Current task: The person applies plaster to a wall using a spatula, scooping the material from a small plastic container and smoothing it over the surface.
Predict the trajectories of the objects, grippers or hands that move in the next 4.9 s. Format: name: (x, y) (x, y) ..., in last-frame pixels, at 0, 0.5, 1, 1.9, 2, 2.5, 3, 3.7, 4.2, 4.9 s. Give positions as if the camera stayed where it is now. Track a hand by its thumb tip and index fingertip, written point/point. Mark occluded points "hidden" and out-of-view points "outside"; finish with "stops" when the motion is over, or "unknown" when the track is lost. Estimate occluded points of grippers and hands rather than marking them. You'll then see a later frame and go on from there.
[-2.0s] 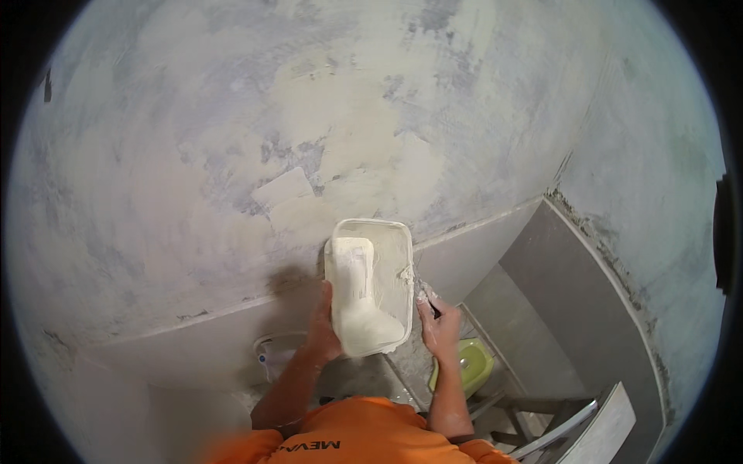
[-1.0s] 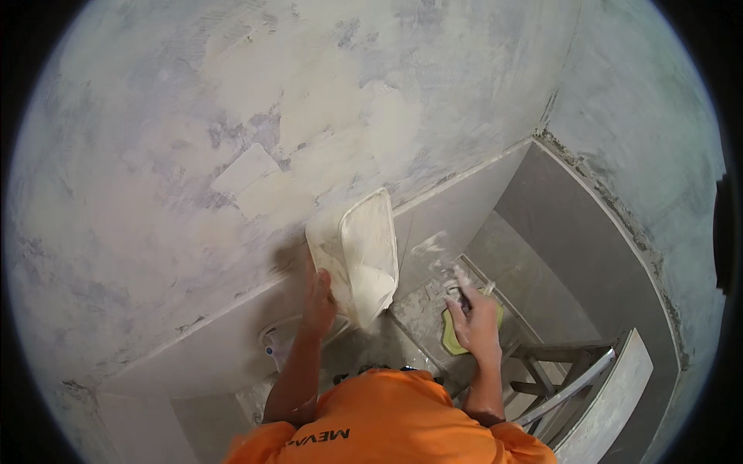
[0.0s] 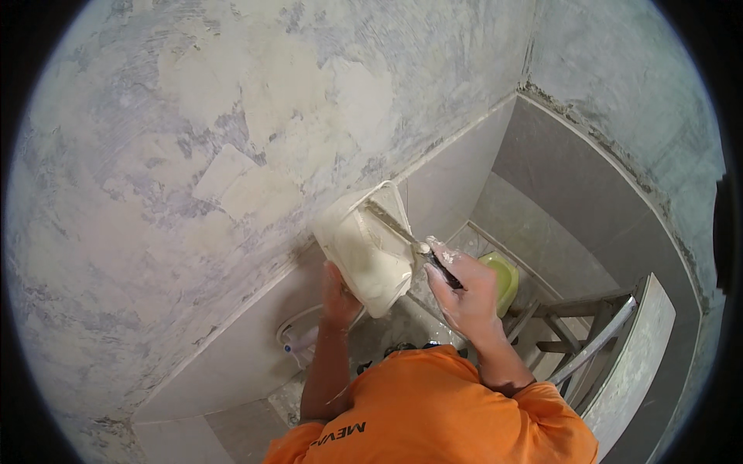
white plastic plaster container: (367, 246) (369, 238) (371, 230) (404, 221) (402, 216) (405, 239) (392, 239) (407, 239) (398, 237) (393, 236)
metal spatula with black handle: (416, 245) (401, 270) (425, 254) (424, 277) (427, 272) (461, 242) (431, 250) (428, 266) (414, 245) (431, 259)
left hand: (326, 265)/(354, 245) (332, 254)/(354, 238) (331, 244)/(355, 230) (368, 237)/(379, 222) (366, 239)/(376, 224) (366, 246)/(398, 232) (356, 253)/(383, 236) (365, 248)/(383, 235) (354, 239)/(377, 228) (355, 243)/(374, 230)
right hand: (431, 272)/(434, 248) (426, 293)/(421, 271) (448, 278)/(448, 260) (441, 283)/(436, 297) (443, 280)/(437, 293) (470, 283)/(475, 257) (454, 283)/(448, 257) (448, 292)/(440, 273) (441, 286)/(427, 259) (451, 281)/(449, 264)

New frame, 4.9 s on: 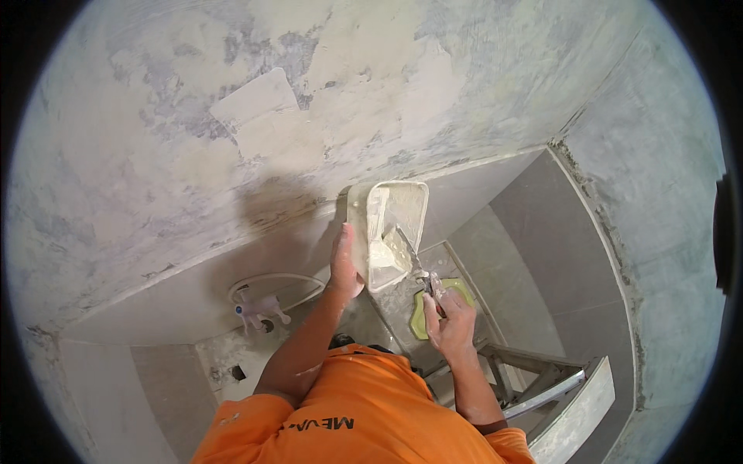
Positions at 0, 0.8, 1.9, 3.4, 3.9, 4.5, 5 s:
white plastic plaster container: (388, 232) (393, 240) (400, 209) (427, 240) (401, 262) (440, 211) (421, 153)
metal spatula with black handle: (419, 269) (405, 275) (422, 270) (457, 290) (471, 271) (491, 253) (509, 247)
left hand: (348, 226)/(369, 219) (352, 233)/(373, 229) (360, 215)/(382, 201) (407, 224)/(424, 233) (387, 245)/(395, 257) (402, 207)/(430, 206) (381, 170)/(430, 153)
right hand: (431, 298)/(435, 281) (419, 293)/(410, 287) (442, 313)/(440, 286) (462, 294)/(468, 287) (482, 259)/(475, 267) (501, 298)/(489, 269) (491, 294)/(496, 260)

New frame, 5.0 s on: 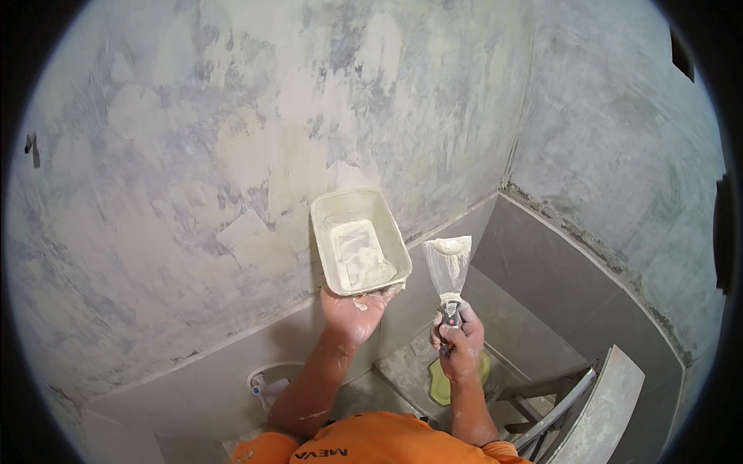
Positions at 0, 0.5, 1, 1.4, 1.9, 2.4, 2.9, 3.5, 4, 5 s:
white plastic plaster container: (359, 242) (362, 247) (328, 200) (142, 125) (79, 160) (90, 154) (109, 170) (105, 176) (113, 169) (111, 173)
metal spatula with black handle: (449, 290) (428, 316) (470, 247) (343, 21) outside (281, 39) (266, 67) (243, 75) outside (260, 149)
left hand: (333, 261)/(367, 240) (341, 270)/(380, 245) (292, 240)/(335, 206) (92, 182)/(148, 118) (46, 223)/(78, 160) (61, 193)/(101, 148) (80, 199)/(125, 161) (78, 203)/(114, 168) (81, 201)/(122, 163) (73, 208)/(116, 167)
right hand: (444, 330)/(444, 304) (418, 337)/(420, 329) (460, 266)/(459, 255) (348, 46)/(332, 36) (241, 19)/outside (286, 79)/(291, 41) (280, 113)/(275, 66) (251, 130)/(255, 84) outside (295, 199)/(292, 172)

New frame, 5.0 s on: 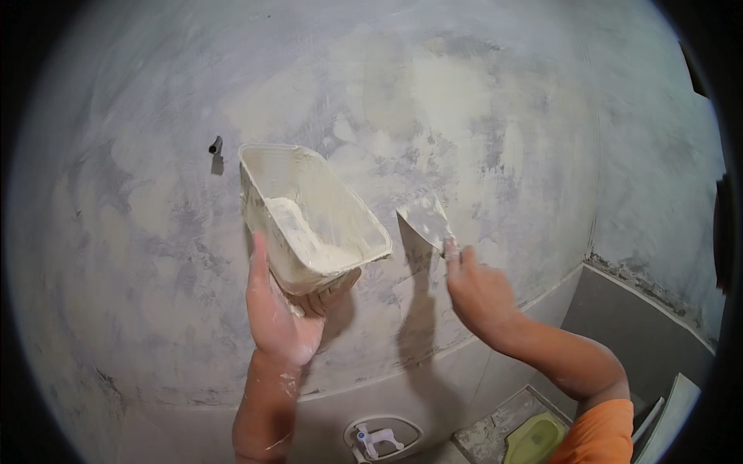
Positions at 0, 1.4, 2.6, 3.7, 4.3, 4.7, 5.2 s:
white plastic plaster container: (308, 219) (315, 219) (352, 180) (319, 172) (328, 176) (336, 171) (339, 176)
metal spatula with black handle: (434, 229) (441, 238) (455, 31) (457, 57) (478, 73) (474, 58) (512, 166)
left hand: (253, 238)/(305, 216) (264, 234)/(309, 218) (294, 193)/(346, 187) (259, 177)/(321, 170) (265, 183)/(326, 172) (273, 178)/(328, 171) (273, 184)/(326, 182)
right hand: (464, 272)/(461, 250) (478, 276)/(470, 249) (474, 53)/(479, 58) (491, 84)/(486, 82) (503, 102)/(500, 107) (516, 84)/(508, 81) (551, 194)/(545, 192)

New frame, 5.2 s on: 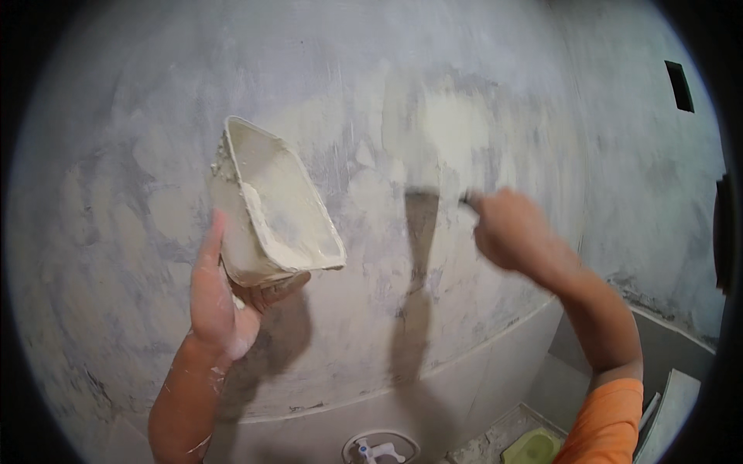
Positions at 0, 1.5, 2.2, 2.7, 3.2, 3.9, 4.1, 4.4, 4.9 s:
white plastic plaster container: (273, 206) (309, 386) (307, 383) (314, 393) (275, 399) (206, 410) (197, 411) (217, 413) (209, 420)
metal spatula with black handle: (453, 196) (459, 320) (438, 334) (414, 351) (381, 328) (283, 445) (299, 447) (269, 440) (312, 432)
left hand: (215, 212)/(267, 210) (263, 400)/(282, 386) (282, 399)/(288, 382) (270, 399)/(294, 393) (240, 416)/(262, 398) (189, 430)/(203, 411) (178, 433)/(190, 412) (199, 438)/(211, 414) (190, 440)/(203, 424)
right hand: (492, 222)/(488, 220) (459, 348)/(458, 352) (441, 356)/(449, 353) (426, 369)/(433, 357) (388, 363)/(395, 332) (304, 459)/(300, 448) (316, 460)/(314, 451) (284, 447)/outside (329, 450)/(331, 452)

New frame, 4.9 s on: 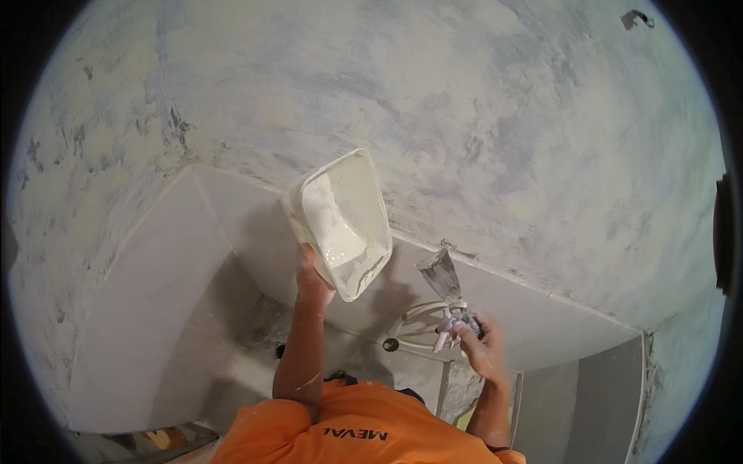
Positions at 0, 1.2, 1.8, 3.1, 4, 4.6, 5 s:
white plastic plaster container: (340, 223) (369, 226) (363, 222) (379, 253) (430, 272) (366, 244) (350, 245)
metal spatula with black handle: (449, 295) (465, 285) (461, 266) (432, 295) (477, 305) (464, 265) (503, 280)
left hand: (303, 241)/(320, 223) (340, 235)/(332, 215) (323, 229)/(335, 217) (341, 262)/(352, 238) (392, 262)/(417, 261) (327, 249)/(352, 235) (310, 253)/(335, 240)
right hand: (455, 325)/(450, 326) (466, 310)/(447, 311) (476, 284)/(481, 265) (456, 322)/(455, 302) (483, 328)/(473, 323) (478, 286)/(486, 274) (510, 300)/(517, 297)

